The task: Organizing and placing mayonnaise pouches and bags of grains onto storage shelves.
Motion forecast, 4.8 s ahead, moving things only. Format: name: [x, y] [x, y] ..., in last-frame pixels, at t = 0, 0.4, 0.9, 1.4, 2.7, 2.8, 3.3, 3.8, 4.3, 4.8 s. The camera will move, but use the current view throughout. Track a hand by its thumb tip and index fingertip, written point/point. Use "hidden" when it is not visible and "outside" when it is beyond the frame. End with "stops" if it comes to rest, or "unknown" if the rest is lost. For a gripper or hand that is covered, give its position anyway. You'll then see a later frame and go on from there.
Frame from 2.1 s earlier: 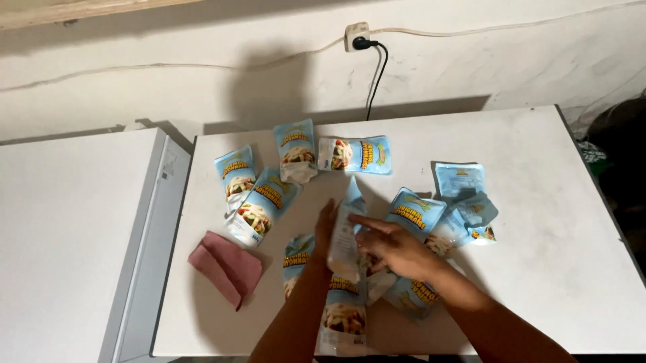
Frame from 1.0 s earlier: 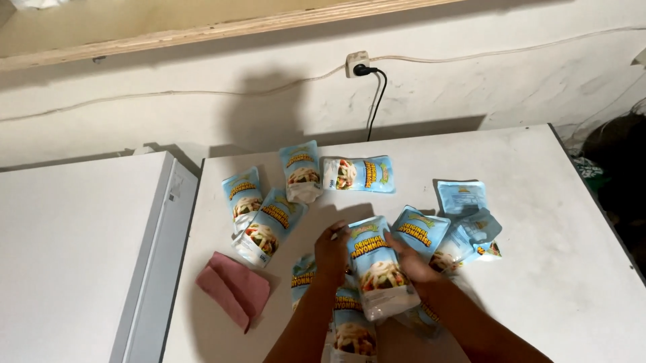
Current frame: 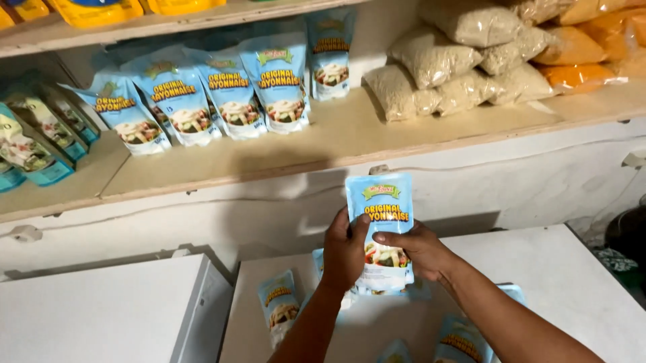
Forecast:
light blue mayonnaise pouch: [382, 232] [365, 130] [340, 100] [337, 101] [329, 79] [329, 79] [328, 83] [334, 80] [330, 79] [328, 80]
left hand: [366, 218]/[369, 208] [332, 130]/[328, 114] [312, 97]/[306, 77] [311, 122]/[307, 109] [314, 130]/[308, 117] [314, 130]/[309, 118] [313, 131]/[309, 122] [314, 132]/[311, 124] stops
right hand: [380, 238]/[372, 224] [351, 131]/[347, 118] [322, 80]/[322, 76] [325, 115]/[329, 103] [316, 69]/[319, 71] [313, 73]/[316, 71] [337, 47]/[336, 48] [332, 22]/[337, 29] [309, 81]/[321, 74] [352, 110]/[355, 97]

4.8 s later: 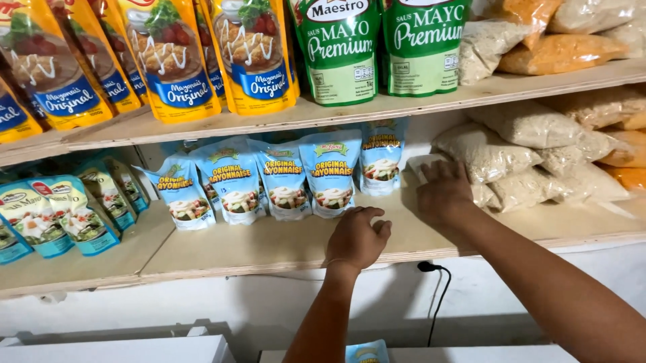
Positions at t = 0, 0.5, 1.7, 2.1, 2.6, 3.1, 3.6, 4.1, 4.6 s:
left hand: [388, 225]/[381, 215] [385, 222]/[380, 216] outside outside outside outside outside outside outside
right hand: [420, 199]/[420, 184] [427, 194]/[421, 174] outside outside outside outside outside outside outside

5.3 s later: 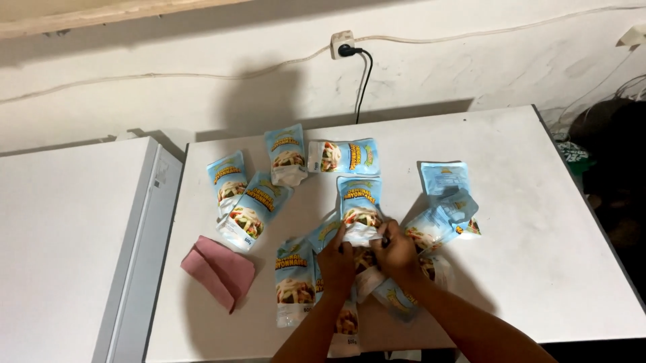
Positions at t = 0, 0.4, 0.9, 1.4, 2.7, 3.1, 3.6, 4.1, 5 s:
light blue mayonnaise pouch: [360, 211] [375, 227] [360, 240] [358, 249] [345, 248] [337, 252] [336, 254] [334, 257] [339, 252]
left hand: [344, 240]/[343, 221] [363, 242]/[367, 225] [349, 226]/[356, 225] [326, 212]/[335, 214] [321, 215]/[334, 209] [307, 224]/[337, 220] [308, 225]/[340, 220] [305, 226]/[337, 217] [298, 223]/[342, 218]
right hand: [375, 236]/[381, 226] [395, 204]/[371, 219] [372, 233]/[356, 233] [371, 231]/[352, 244] [379, 207]/[346, 223] [323, 275]/[315, 246] [328, 264]/[331, 227] [335, 257]/[328, 228] [339, 303]/[323, 271]

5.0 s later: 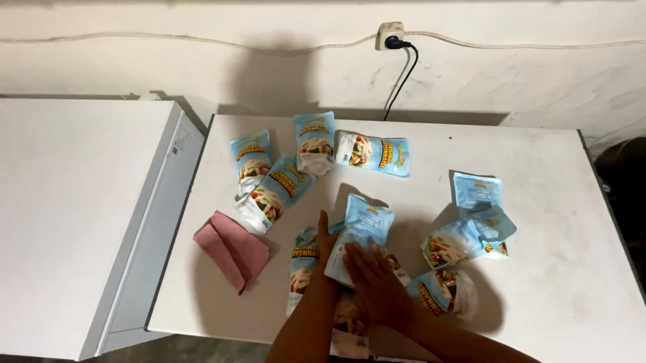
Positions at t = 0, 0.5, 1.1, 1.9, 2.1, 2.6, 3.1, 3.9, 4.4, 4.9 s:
light blue mayonnaise pouch: [358, 240] [362, 233] [364, 237] [404, 244] [414, 239] [394, 238] [369, 196] outside outside outside
left hand: [320, 205]/[365, 206] [322, 206]/[371, 206] [327, 204]/[371, 204] [410, 217]/[410, 208] [395, 224]/[394, 211] [394, 233]/[399, 231] [371, 201]/[370, 188] outside outside outside
right hand: [353, 290]/[343, 256] [357, 271]/[347, 249] [369, 268]/[370, 248] [420, 207]/[401, 212] [444, 210]/[422, 206] [434, 189]/[397, 191] [393, 210]/[382, 199] outside outside outside

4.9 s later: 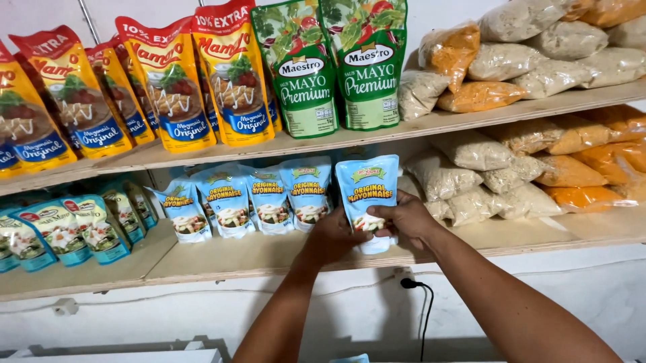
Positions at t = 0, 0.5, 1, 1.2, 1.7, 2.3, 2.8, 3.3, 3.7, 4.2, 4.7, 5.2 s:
light blue mayonnaise pouch: [369, 203] [350, 184] stops
left hand: [369, 235]/[364, 212] [350, 241]/[337, 224] [347, 239]/[336, 227] [347, 240]/[336, 226] [346, 239]/[338, 219] [340, 229]/[327, 212] [312, 205]/[302, 183] [312, 204]/[283, 188] [311, 204]/[283, 187] [313, 203]/[293, 185] [343, 218]/[325, 200] [349, 209]/[324, 185]
right hand: [370, 207]/[369, 198] [350, 181]/[348, 179] [342, 195]/[349, 183] [345, 195]/[349, 182] [351, 154]/[347, 156] [346, 168]/[352, 162] [338, 209]/[352, 190] [335, 208]/[349, 188] [332, 210]/[349, 193] [335, 209]/[352, 195] [345, 210]/[349, 183] [346, 193]/[355, 169]

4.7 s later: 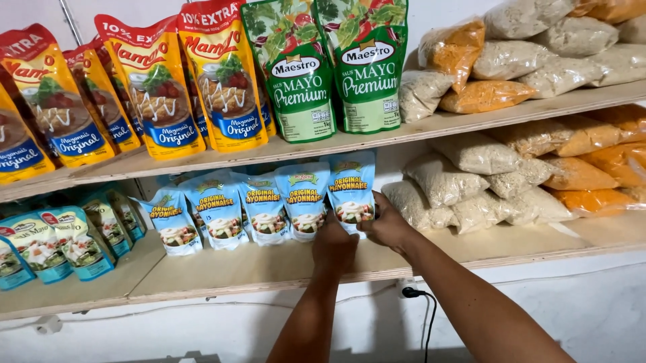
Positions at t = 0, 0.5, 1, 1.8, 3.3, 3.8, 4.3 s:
light blue mayonnaise pouch: [352, 194] [357, 196] [357, 191] [364, 204] stops
clear bag of beige grains: [480, 153] [480, 153] [480, 153] [476, 156] outside outside outside
left hand: [356, 233]/[336, 214] [363, 224]/[335, 199] [359, 222]/[342, 204] [392, 233]/[386, 223] outside outside outside
right hand: [358, 225]/[361, 195] [359, 206]/[367, 180] [358, 216]/[381, 184] [451, 192]/[454, 153] [484, 268]/[486, 240] unknown

